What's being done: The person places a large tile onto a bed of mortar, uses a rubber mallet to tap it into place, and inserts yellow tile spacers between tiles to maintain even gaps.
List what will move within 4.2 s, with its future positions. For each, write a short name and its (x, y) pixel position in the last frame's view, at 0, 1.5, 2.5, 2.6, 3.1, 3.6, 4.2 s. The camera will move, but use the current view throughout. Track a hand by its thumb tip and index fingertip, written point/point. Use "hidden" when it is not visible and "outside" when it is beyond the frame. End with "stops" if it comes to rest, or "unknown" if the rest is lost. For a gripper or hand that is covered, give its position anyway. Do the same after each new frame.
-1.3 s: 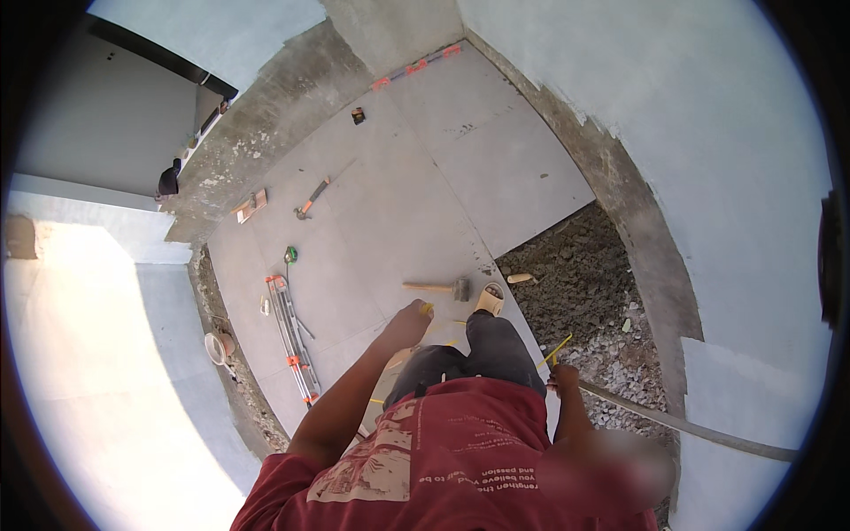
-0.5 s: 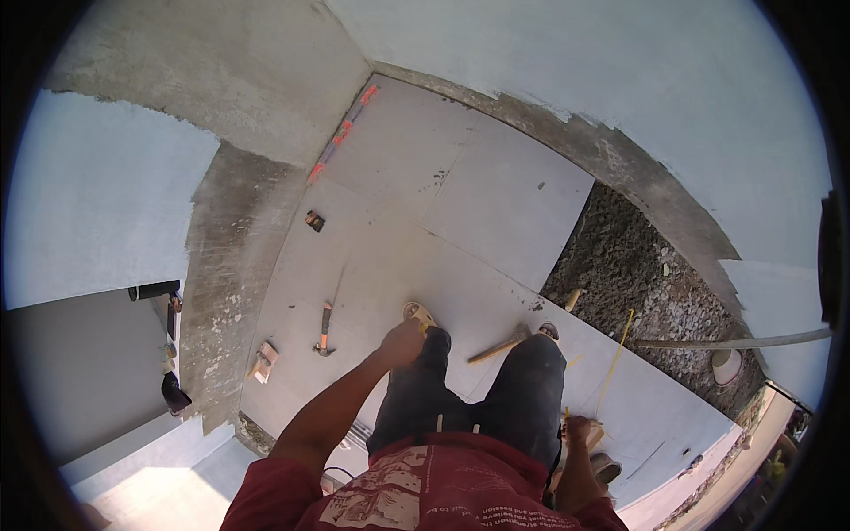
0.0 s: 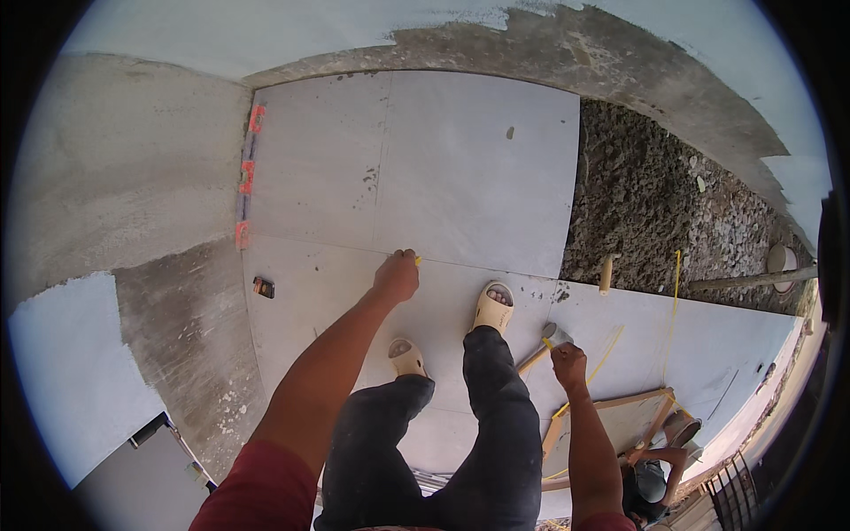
bunch of yellow tile spacers: (417, 260) (415, 168) stops
small yellow tile spacer: (547, 344) hidden (534, 275) stops
left hand: (415, 273)/(410, 263) (403, 221)/(382, 179) (402, 226)/(387, 182) (403, 227)/(388, 183) (403, 229)/(387, 185) (401, 230)/(385, 184) (395, 219)/(376, 176)
right hand: (555, 349)/(555, 354) (541, 280)/(542, 279) (400, 260)/(399, 260) (398, 263)/(396, 261) (397, 265)/(395, 263) (407, 268)/(403, 262) (530, 351)/(544, 361)

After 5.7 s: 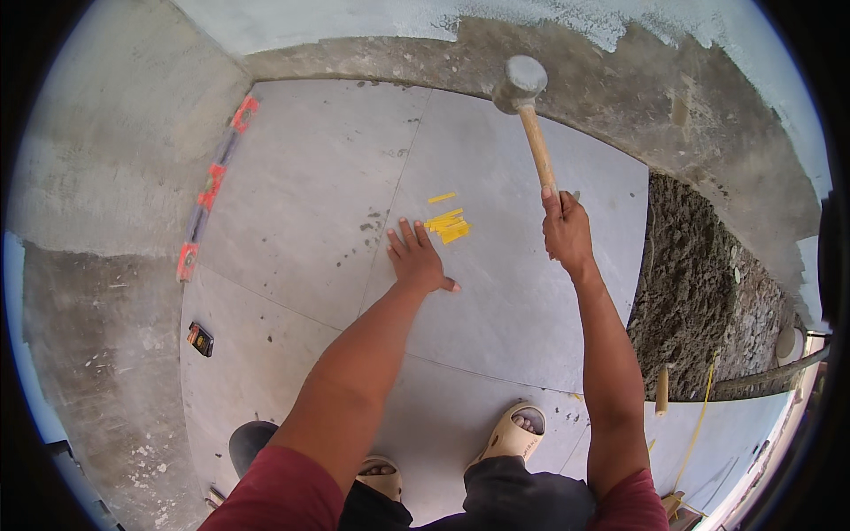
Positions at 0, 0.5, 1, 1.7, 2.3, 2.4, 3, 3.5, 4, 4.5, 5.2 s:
rubber mallet with wooden handle: (533, 135) (587, 125) (593, 160) (577, 241) (553, 152) (571, 131) (544, 182) (501, 126) (590, 133) (612, 189) (616, 158)
left hand: (456, 290)/(413, 224) (453, 293)/(411, 225) (457, 291)/(412, 225) (479, 291)/(496, 226) unknown
right hand: (545, 193)/(550, 221) (577, 188)/(574, 212) (566, 219)/(563, 230) (548, 287)/(537, 301) (554, 199)/(549, 236) (565, 197)/(555, 228) (549, 221)/(550, 251) (512, 181)/(517, 212) (580, 199)/(566, 220) (591, 238)/(584, 258) (592, 215)/(577, 236)

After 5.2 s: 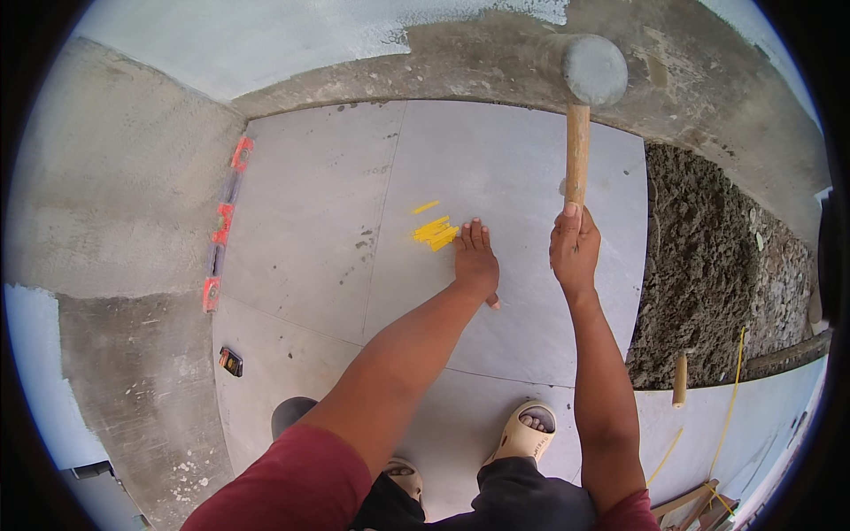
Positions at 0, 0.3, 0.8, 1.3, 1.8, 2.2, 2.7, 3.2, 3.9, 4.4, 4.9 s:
rubber mallet with wooden handle: (579, 137) (549, 127) (615, 199) (675, 316) (608, 295) (570, 307) (576, 309) (609, 310) (541, 349) (569, 263) (554, 170)
right hand: (564, 202)/(557, 225) (555, 189)/(552, 224) (614, 233)/(597, 265) (677, 334)/(654, 338) (597, 355)/(560, 379) (572, 349)/(557, 377) (576, 361)/(571, 381) (577, 386)/(563, 394) (545, 401)/(550, 411) (574, 340)/(571, 358) (565, 236)/(566, 262)

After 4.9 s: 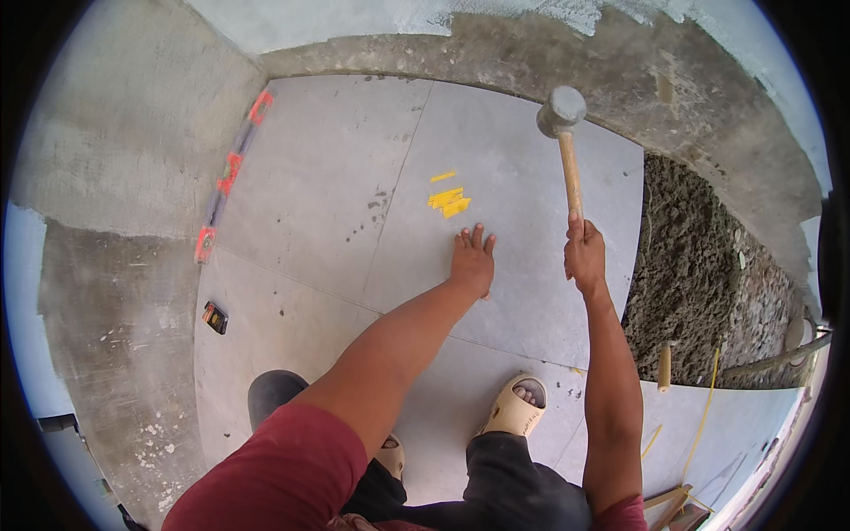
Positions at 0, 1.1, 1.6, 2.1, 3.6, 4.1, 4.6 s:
rubber mallet with wooden handle: (567, 157) (582, 196) (564, 211) (572, 284) (570, 252) (566, 238) (574, 248)
left hand: (482, 297)/(487, 235) (478, 297)/(483, 233) (476, 295)/(482, 231) (435, 251)/(422, 210) (228, 231)/(210, 217) (358, 210)/(353, 198) (229, 211)/(211, 197)
right hand: (572, 215)/(569, 240) (565, 249)/(564, 266) (565, 268)/(559, 289) (574, 335)/(567, 357) (597, 278)/(613, 303) (600, 259)/(619, 280) (612, 272)/(631, 287)

